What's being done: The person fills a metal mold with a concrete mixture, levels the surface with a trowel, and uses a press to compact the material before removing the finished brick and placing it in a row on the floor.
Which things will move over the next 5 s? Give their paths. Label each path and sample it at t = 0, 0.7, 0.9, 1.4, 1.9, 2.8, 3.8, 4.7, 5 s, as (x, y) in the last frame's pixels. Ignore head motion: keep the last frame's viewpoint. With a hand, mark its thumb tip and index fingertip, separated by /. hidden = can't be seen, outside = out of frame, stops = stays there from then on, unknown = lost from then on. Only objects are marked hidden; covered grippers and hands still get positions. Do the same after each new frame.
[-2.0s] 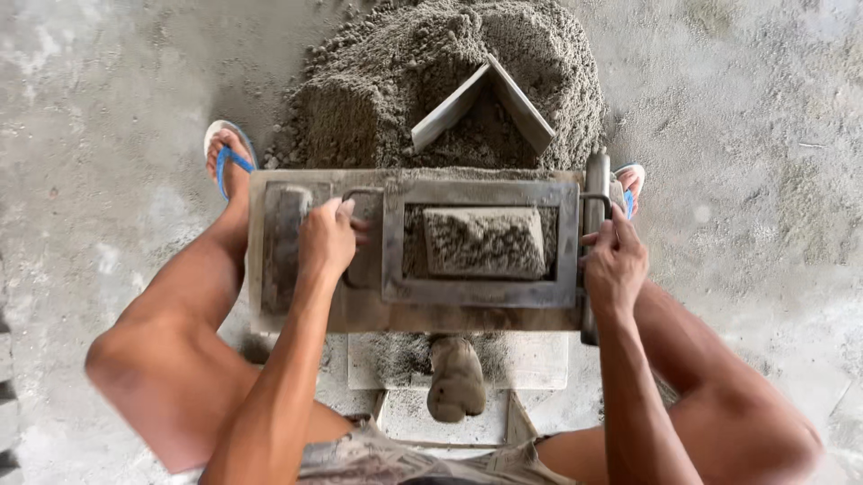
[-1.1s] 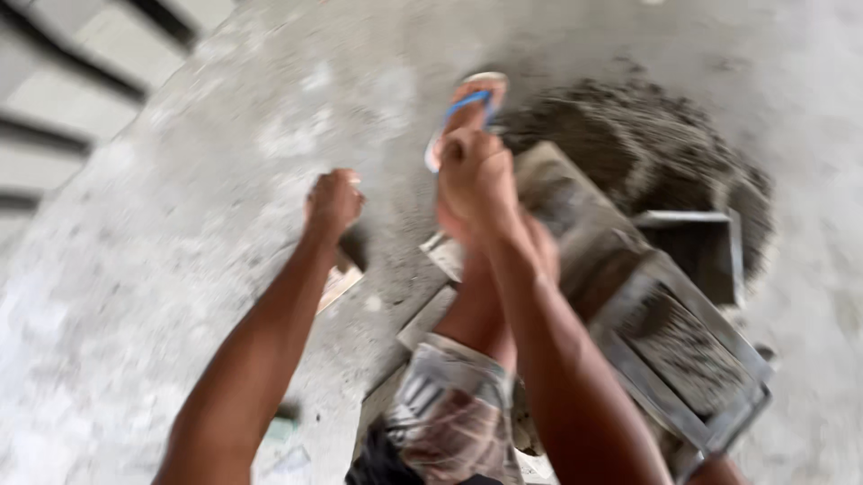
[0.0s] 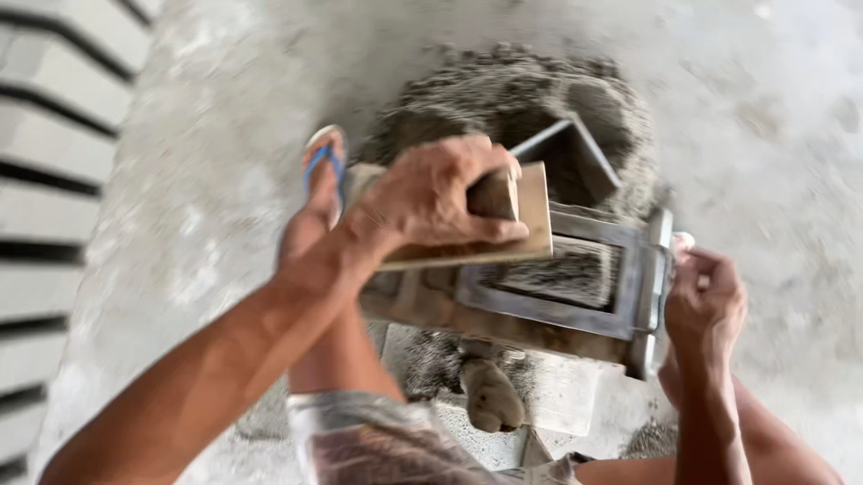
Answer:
light wooden press block: (472, 216) (609, 262) (597, 255) (589, 264) (567, 260) (569, 257) (568, 259) (581, 264) (588, 265)
steel pipe: (650, 294) (667, 351) (699, 331) (764, 284) (671, 318) (607, 331) (606, 327) (587, 310) (659, 338)
left hand: (525, 242)/(508, 191) (657, 304)/(649, 258) (639, 299)/(632, 254) (616, 304)/(603, 220) (514, 305)/(530, 229) (518, 297)/(540, 222) (531, 305)/(536, 231) (544, 306)/(540, 229) (594, 312)/(597, 248)
right hand: (695, 271)/(689, 264) (676, 344)/(656, 368) (722, 322)/(692, 348) (826, 287)/(765, 296) (698, 298)/(670, 321) (610, 295)/(600, 312) (619, 281)/(599, 320) (599, 291)/(584, 312) (705, 300)/(657, 334)

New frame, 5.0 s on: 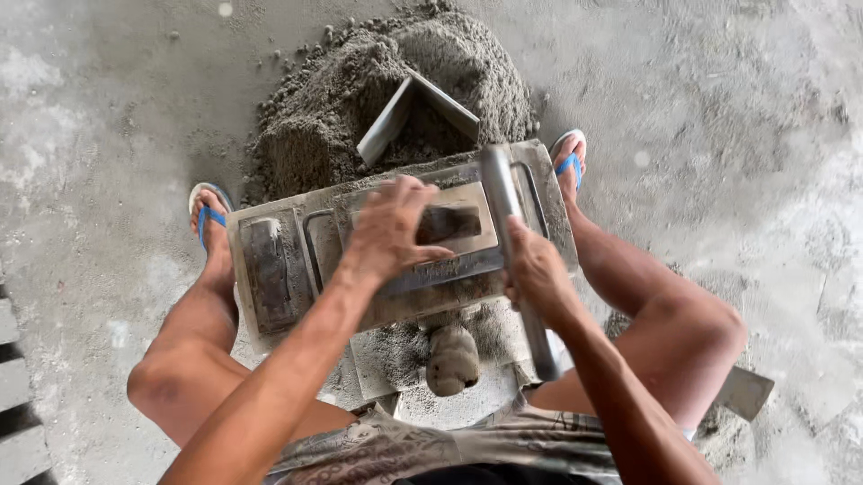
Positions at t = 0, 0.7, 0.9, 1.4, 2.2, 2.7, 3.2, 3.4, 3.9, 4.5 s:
light wooden press block: (431, 226) (424, 225) (421, 228) (64, 343) (200, 365) (266, 376) stops
steel pipe: (519, 263) (527, 243) stops
flat rectangular metal trowel: (744, 392) (744, 392) (744, 392) (744, 392) (744, 392) (744, 392) (744, 392) (744, 392) (695, 425) (665, 422)
left hand: (453, 266)/(433, 207) (458, 260)/(429, 216) (457, 264)/(430, 223) (102, 345)/(40, 324) (112, 295)/(105, 268) (374, 240)/(376, 200) (574, 182)/(553, 137) (799, 232)/(784, 191) (821, 385)/(779, 374) outside/(821, 373)
right hand: (515, 221)/(500, 265) (553, 255)/(562, 264) (540, 230)/(536, 228) (93, 326)/(94, 316) (185, 333)/(175, 312) (421, 240)/(418, 197) (742, 174)/(733, 173) (753, 330)/(750, 327) (671, 434)/(676, 446) (640, 410)/(634, 412)

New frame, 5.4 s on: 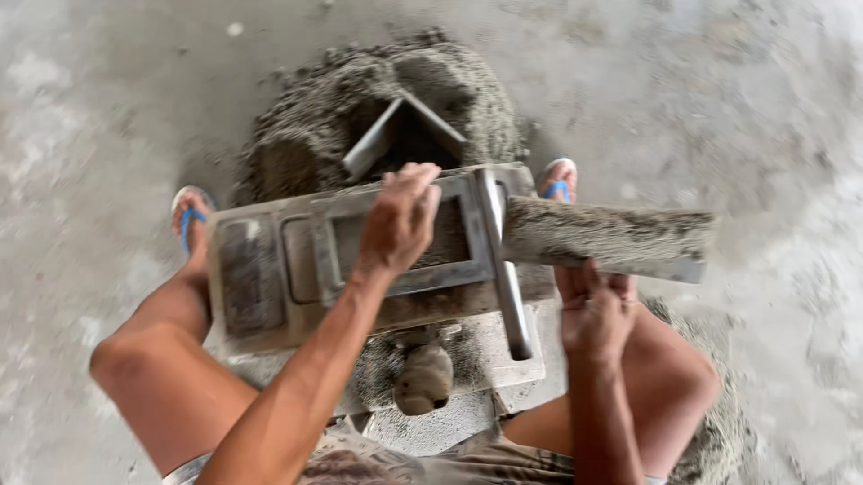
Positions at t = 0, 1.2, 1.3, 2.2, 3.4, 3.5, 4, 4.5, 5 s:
flat rectangular metal trowel: (610, 242) (371, 254) (399, 251) (469, 172) (313, 262) (334, 254) (463, 232) (455, 197) (440, 225)
left hand: (436, 195)/(439, 177) (308, 240)/(313, 210) (337, 242)/(338, 211) (337, 229)/(336, 198) (223, 245)/(227, 205) (247, 244)/(253, 205) (340, 237)/(338, 206) (336, 231)/(332, 198) (325, 236)/(323, 204)
right hand: (595, 266)/(612, 255) (399, 258)/(431, 211) (423, 253)/(457, 208) (502, 189)/(515, 180) (327, 273)/(351, 249) (355, 268)/(381, 235) (476, 245)/(511, 215) (480, 217)/(493, 206) (441, 243)/(465, 241)

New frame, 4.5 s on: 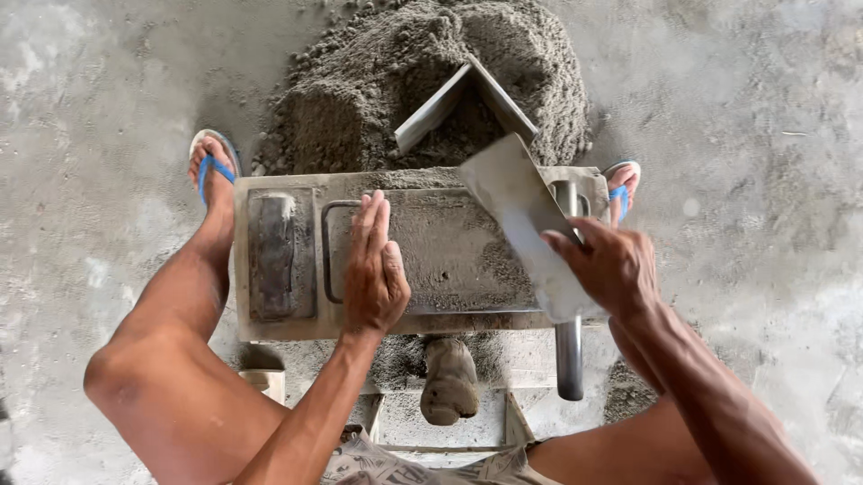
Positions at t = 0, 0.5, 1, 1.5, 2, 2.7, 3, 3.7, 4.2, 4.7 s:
dark cement-stained press block: (279, 253) (279, 253) (279, 253) (279, 253) (279, 253) (279, 253) (287, 247) (384, 243) (456, 251) (457, 247)
steel pipe: (568, 296) (568, 296) (568, 296) (568, 296) (568, 296) (568, 296) (568, 296) (568, 296) (571, 297) (578, 330)
flat rectangular metal trowel: (533, 226) (515, 252) (451, 274) (667, 273) (802, 473) (759, 475) stops
left hand: (392, 252)/(389, 208) (379, 258)/(379, 215) (352, 285)/(356, 230) (601, 295)/(619, 256) outside (497, 272)/(506, 252) (283, 256)/(253, 247) (415, 279)/(385, 239) (510, 298)/(488, 252) (515, 296)/(503, 234)
right hand: (553, 249)/(568, 236) (502, 272)/(528, 270) (461, 301)/(496, 269) (706, 320)/(758, 290) outside (525, 295)/(525, 281) (373, 307)/(365, 277) (614, 303)/(609, 303) (603, 300)/(585, 298) (615, 322)/(615, 298)

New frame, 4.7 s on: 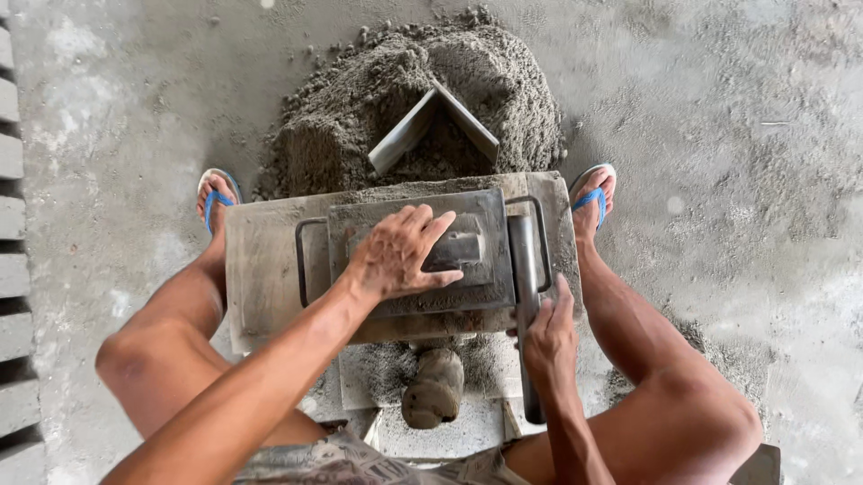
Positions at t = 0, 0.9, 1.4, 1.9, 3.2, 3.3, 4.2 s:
dark cement-stained press block: (426, 251) (409, 261) (410, 260) (407, 250) (402, 259) stops
steel pipe: (530, 317) (435, 278) (422, 311) (418, 307) (426, 311) (430, 305) (432, 304)
left hand: (458, 285)/(446, 230) (389, 315)/(368, 238) (389, 314)/(368, 239) (391, 313)/(368, 236) (382, 313)/(361, 238) stops
right hand: (557, 305)/(562, 284) (396, 293)/(403, 315) (391, 306)/(394, 315) (394, 279)/(396, 310) (401, 280)/(409, 314) (403, 278)/(412, 311) (412, 290)/(422, 320)

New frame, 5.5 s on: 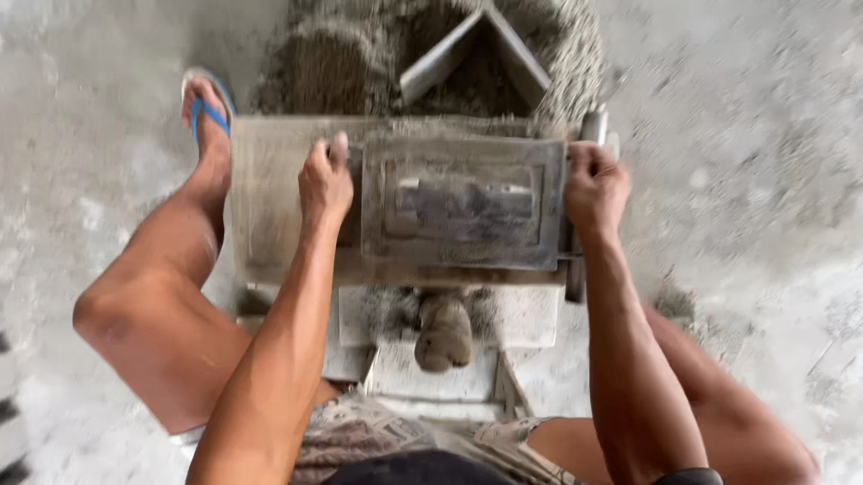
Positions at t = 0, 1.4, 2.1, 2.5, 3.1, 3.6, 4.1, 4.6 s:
metal brick mold with handles: (462, 202) (454, 332) (440, 320) stops
dark cement-stained press block: (462, 202) (470, 403) (463, 383) (463, 383) (463, 383) (474, 389) (407, 300) (266, 204)
left hand: (345, 144)/(344, 162) (363, 307)/(368, 320) (326, 273)/(338, 293) (204, 130)/(205, 104) (483, 359)/(487, 334) (503, 443)/(496, 394) (433, 337)/(405, 294) (288, 205)/(252, 206)
right hand: (574, 163)/(568, 174) (546, 324)/(553, 323) (494, 295)/(476, 278) (324, 228)/(302, 206) (544, 343)/(532, 279) (564, 464)/(578, 398) (474, 340)/(467, 274) (288, 184)/(255, 135)

